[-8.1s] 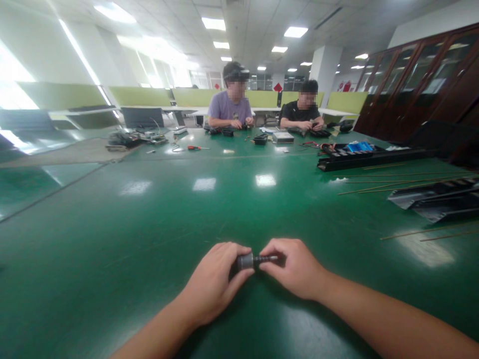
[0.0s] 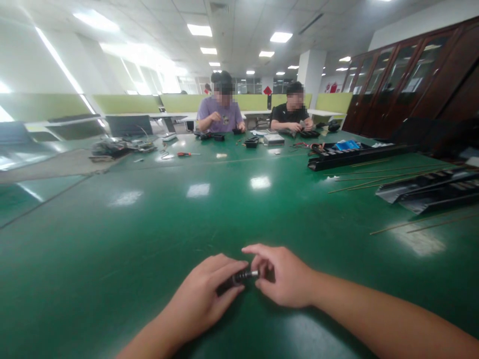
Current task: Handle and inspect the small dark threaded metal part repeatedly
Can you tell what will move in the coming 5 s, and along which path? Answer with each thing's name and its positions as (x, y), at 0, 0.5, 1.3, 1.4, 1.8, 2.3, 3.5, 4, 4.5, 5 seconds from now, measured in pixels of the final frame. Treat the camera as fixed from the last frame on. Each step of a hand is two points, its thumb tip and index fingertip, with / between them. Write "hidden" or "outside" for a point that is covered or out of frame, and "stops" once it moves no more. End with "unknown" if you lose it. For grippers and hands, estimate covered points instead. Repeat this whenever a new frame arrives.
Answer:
small dark coil spring: (244, 275) (246, 272) (251, 277) (251, 277) (253, 277) (254, 278) (252, 277) (251, 274) stops
left hand: (237, 285)/(248, 270) (233, 282)/(238, 263) (240, 285)/(243, 275) (239, 286)/(243, 276) (240, 285)/(244, 275) (239, 287)/(246, 278) (237, 285)/(242, 275) (234, 282)/(239, 272) stops
right hand: (258, 287)/(240, 256) (255, 294)/(243, 267) (256, 289)/(247, 277) (256, 288)/(248, 278) (249, 286)/(246, 282) (250, 290)/(250, 286) (253, 287)/(252, 285) (254, 283)/(253, 281) stops

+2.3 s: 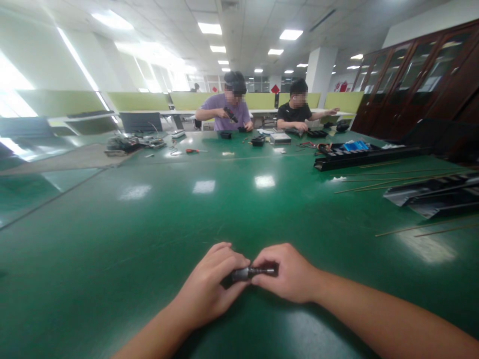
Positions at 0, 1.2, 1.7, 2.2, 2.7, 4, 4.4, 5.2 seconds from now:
dark metal part with shaft: (245, 273) (243, 272) (240, 269) (239, 269) (239, 268) (237, 266) (236, 266) (235, 263)
small dark coil spring: (258, 271) (256, 270) (255, 267) (254, 266) (256, 265) (256, 264) (257, 263) (262, 260)
left hand: (243, 278)/(250, 270) (242, 276)/(246, 267) (239, 273)/(244, 264) (238, 274)/(242, 263) (238, 272)/(242, 263) (236, 271)/(239, 261) stops
right hand: (254, 282)/(254, 278) (256, 279)/(256, 277) (258, 276)/(256, 274) (257, 275)/(258, 273) (256, 276)/(258, 272) (259, 271)/(259, 270) stops

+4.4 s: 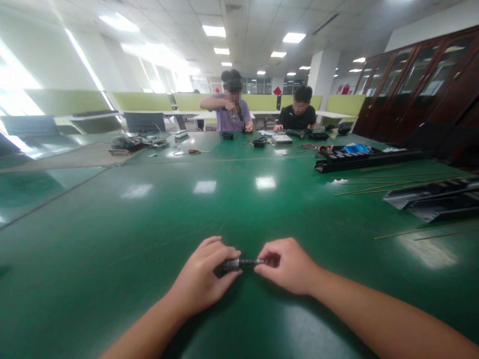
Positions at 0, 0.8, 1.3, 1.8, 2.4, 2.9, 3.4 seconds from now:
dark metal part with shaft: (237, 264) (235, 262) (234, 262) (233, 261) (234, 260) (233, 261) (229, 250)
left hand: (236, 269)/(239, 260) (234, 267)/(238, 257) (235, 266)/(238, 258) (234, 265)/(237, 257) (233, 265)/(237, 257) (232, 265)/(235, 256) (229, 257)/(229, 241)

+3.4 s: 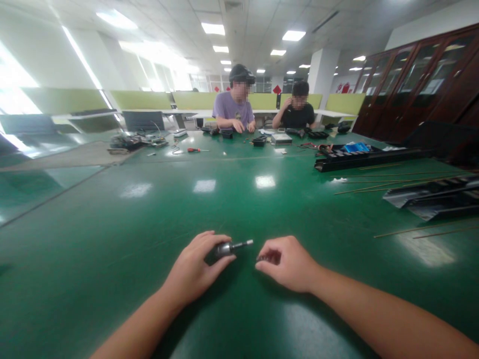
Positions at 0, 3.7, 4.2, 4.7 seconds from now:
right hand: (258, 266)/(259, 265) (254, 289)/(245, 276) (254, 294)/(244, 280) (254, 274)/(250, 264)

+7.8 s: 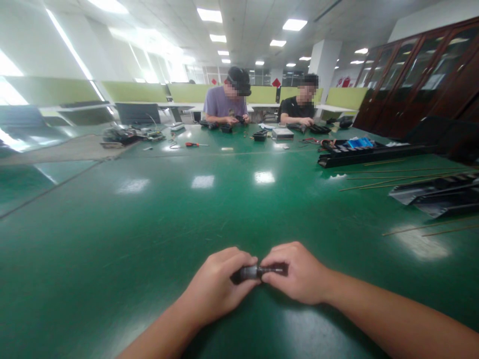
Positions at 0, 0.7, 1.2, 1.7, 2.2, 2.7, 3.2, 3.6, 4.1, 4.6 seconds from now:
dark metal part with shaft: (255, 272) (254, 272) (255, 271) (253, 270) (253, 269) (252, 268) (252, 267) (252, 267) stops
left hand: (254, 278)/(257, 268) (254, 276)/(257, 268) (255, 276)/(258, 266) (253, 275)/(256, 265) (252, 274)/(255, 263) (252, 273)/(254, 262) (252, 273)/(254, 263) (251, 271)/(254, 262) (250, 270)/(253, 260) (248, 269)/(251, 259)
right hand: (264, 277)/(263, 281) (262, 279)/(263, 278) (263, 277)/(262, 277) (264, 275)/(263, 273) (265, 273)/(263, 271) (266, 272)/(263, 271) stops

